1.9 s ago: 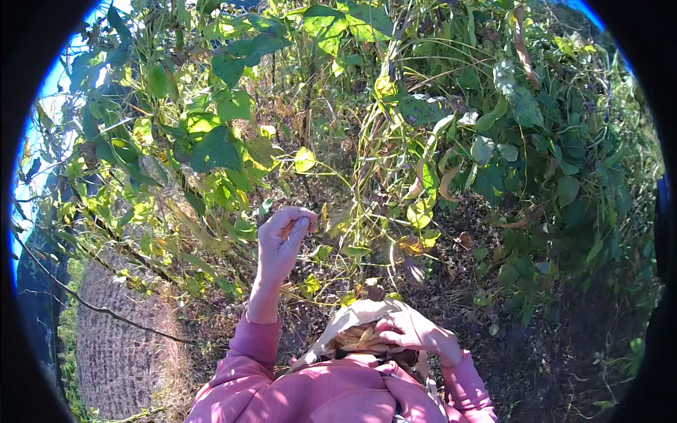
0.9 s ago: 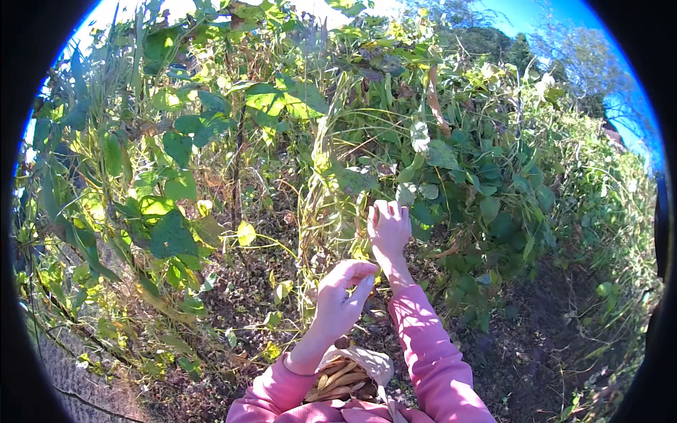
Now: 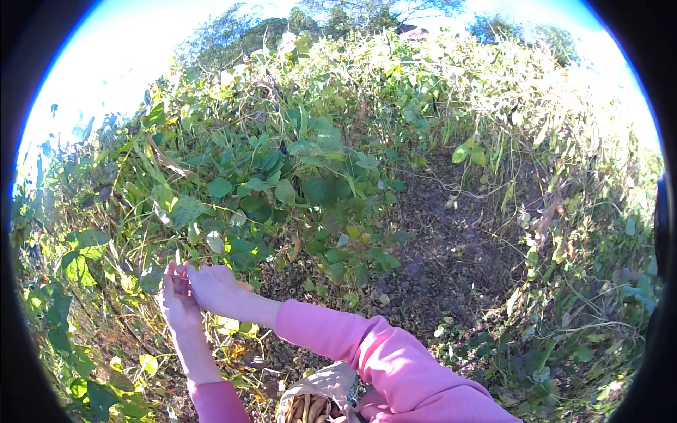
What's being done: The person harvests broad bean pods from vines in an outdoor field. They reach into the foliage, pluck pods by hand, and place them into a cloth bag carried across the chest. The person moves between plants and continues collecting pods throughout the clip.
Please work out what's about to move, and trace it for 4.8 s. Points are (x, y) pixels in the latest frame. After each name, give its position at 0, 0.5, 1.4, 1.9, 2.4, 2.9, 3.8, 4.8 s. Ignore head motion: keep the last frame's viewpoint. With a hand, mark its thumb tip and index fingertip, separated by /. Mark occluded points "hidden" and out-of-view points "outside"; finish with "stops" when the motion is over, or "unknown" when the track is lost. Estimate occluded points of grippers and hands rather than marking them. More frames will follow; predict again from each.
long brown dried bean pod: (166, 161) (166, 161) (160, 135) (168, 161) hidden hidden hidden hidden
bunch of pale bean pods: (243, 287) (250, 285) hidden hidden hidden (238, 281) (257, 318) (271, 277)
curved tan bean pod: (220, 291) (220, 291) (220, 291) (220, 291) (224, 285) (237, 280) hidden hidden
left hand: (163, 275)/(172, 264) (165, 266)/(171, 259) (134, 175)/(137, 174) (148, 145)/(141, 141) (138, 178)/(131, 163) (211, 273)/(206, 271) (195, 262)/(209, 261) (195, 266)/(208, 262)
right hand: (196, 288)/(196, 276) (204, 299)/(208, 297) (159, 137)/(165, 139) (155, 176)/(183, 171) (225, 280)/(225, 278) (225, 266)/(228, 270) (253, 311)/(256, 306) (234, 285)/(235, 280)

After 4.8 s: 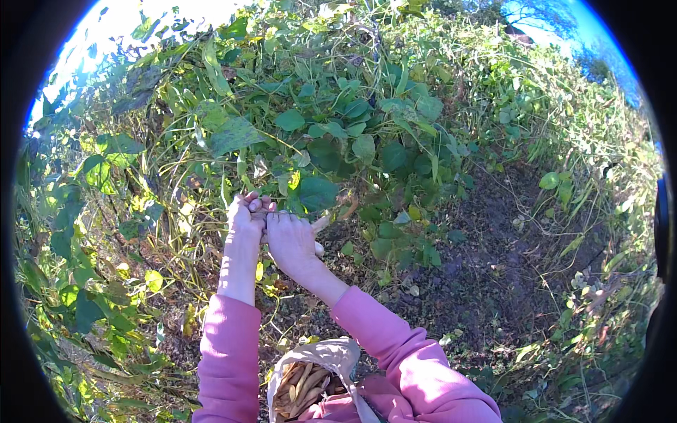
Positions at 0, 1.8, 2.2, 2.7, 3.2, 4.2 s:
bunch of pale bean pods: (316, 233) (313, 267) (359, 254) (356, 206) (358, 209) (393, 280)
reddish tan bean pod: (350, 207) (350, 207) (350, 207) (350, 207) (348, 209) (375, 277)
left hand: (237, 194)/(253, 194) (237, 192)/(246, 192) (271, 192)/(277, 204) (327, 239)/(332, 238) (342, 249)/(345, 249) (356, 206)/(356, 211)
right hand: (273, 229)/(276, 224) (287, 262)/(291, 259) (374, 221)/(367, 228) (353, 194)/(356, 195) (351, 195)/(350, 195) (401, 252)/(396, 256)

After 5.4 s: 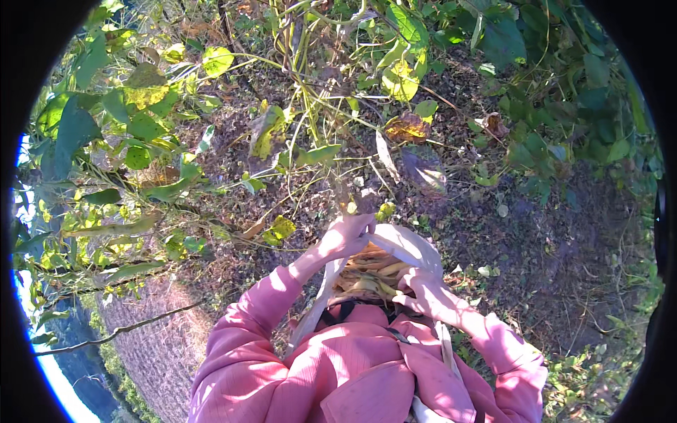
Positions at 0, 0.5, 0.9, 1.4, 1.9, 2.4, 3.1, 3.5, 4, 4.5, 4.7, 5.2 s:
slender tan bean pod: hidden hidden hidden hidden hidden hidden hidden (481, 157) (501, 215) hidden hidden hidden
slender brown bean pod: hidden hidden hidden hidden hidden hidden hidden (416, 113) (418, 119) (419, 100) (418, 114) (451, 132)
left hand: (365, 237)/(369, 230) (376, 234)/(372, 227) (373, 226)/(378, 218) (370, 226)/(367, 209) (391, 234)/(388, 221) (402, 220)/(402, 206) (462, 88)/(433, 67) (381, 51)/(393, 58) (376, 58)/(393, 64) (379, 58)/(402, 64) (383, 56)/(401, 61) (408, 52)/(421, 66)
right hand: (400, 303)/(403, 286) (374, 276)/(362, 264) (366, 257)/(366, 248) (371, 257)/(367, 255) (417, 34)/(411, 24) (330, 17)/(327, 17) (447, 53)/(447, 53) (462, 119)/(462, 135) (486, 173)/(483, 195) (437, 90)/(431, 79) (422, 84)/(411, 77) (424, 81)/(423, 92)

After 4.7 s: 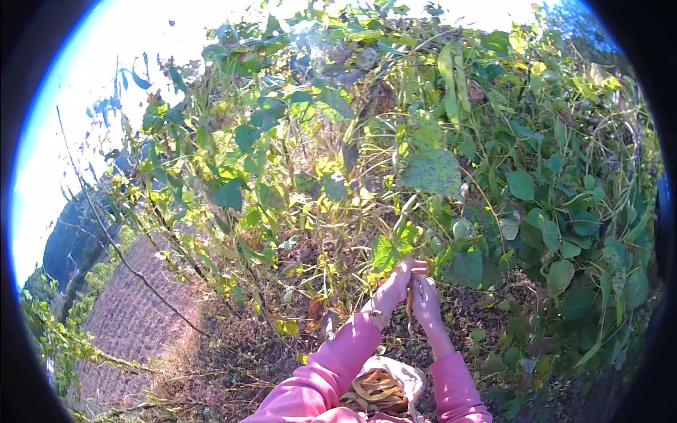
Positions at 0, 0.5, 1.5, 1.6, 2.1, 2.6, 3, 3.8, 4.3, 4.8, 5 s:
slender brown bean pod: (409, 305) (421, 323) (408, 387) (403, 391) hidden hidden hidden hidden hidden hidden hidden
curved pale green bean pod: hidden hidden hidden hidden hidden hidden hidden (440, 343) (450, 349) (433, 380) hidden
left hand: (408, 257)/(423, 264) (411, 259)/(425, 271) (435, 290)/(441, 296) (436, 303)/(441, 308) (416, 375)/(420, 375) (417, 266)/(415, 265) (427, 248)/(427, 247) (444, 294)/(456, 297) (445, 299)/(456, 299) (440, 286)/(447, 290) (442, 287)/(448, 292)
right hand: (415, 284)/(411, 277) (417, 282)/(413, 289) (425, 353)/(425, 358) (401, 377)/(405, 374) (395, 417)/(390, 403) (409, 419)/(410, 412) (447, 374)/(450, 371) (450, 337)/(446, 335) (461, 325)/(450, 329) (436, 356)/(436, 356) (449, 338)/(454, 324)

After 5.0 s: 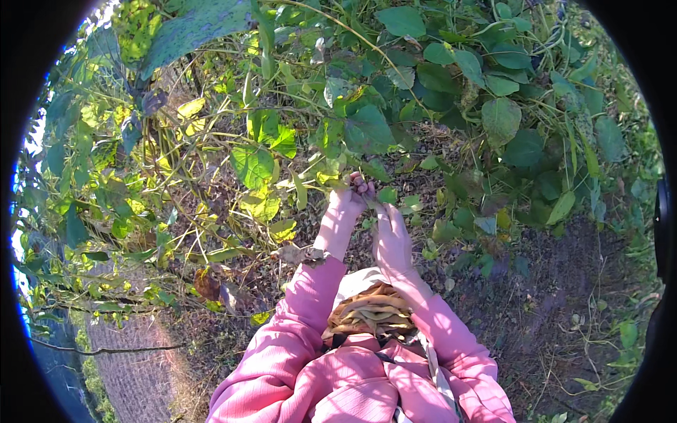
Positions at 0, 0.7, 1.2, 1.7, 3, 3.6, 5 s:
cream bean pod: (372, 203) (377, 208) (389, 213) (370, 214) hidden hidden hidden
left hand: (346, 171)/(355, 174) (345, 180)/(353, 182) (342, 176)/(350, 177) (348, 180)/(359, 177) (360, 288)/(361, 281) (365, 281)/(364, 275) (472, 149)/(479, 143)
right hand: (382, 227)/(380, 210) (393, 197)/(393, 190) (394, 238)/(391, 236) (373, 227)/(370, 226) (356, 317)/(344, 304) (353, 310)/(352, 295) (489, 162)/(492, 157)

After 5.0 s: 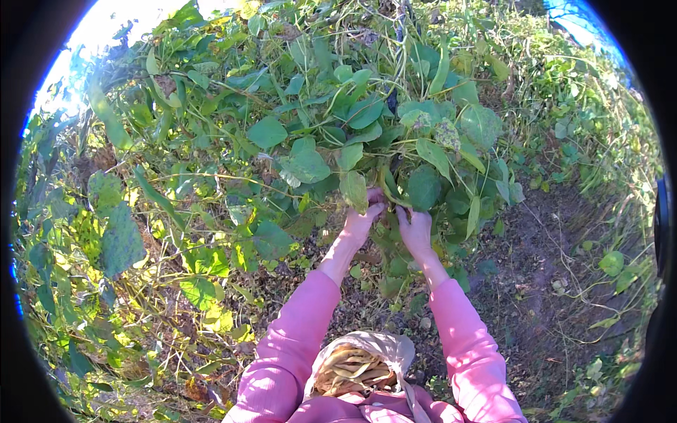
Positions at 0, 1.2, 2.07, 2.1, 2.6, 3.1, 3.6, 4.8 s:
left hand: (379, 206)/(384, 197) (367, 192)/(369, 186) (366, 199)/(366, 190) (366, 200)/(367, 190) (370, 198)/(372, 189) (375, 199)/(376, 190) (384, 195)/(386, 192) (390, 199)/(389, 193)
right hand: (399, 209)/(401, 202) (409, 229)/(412, 229) (402, 220)/(401, 219) (402, 220)/(402, 217) (400, 226)/(403, 225) (380, 214)/(383, 214) (392, 209)/(394, 213) (388, 203)/(388, 197)

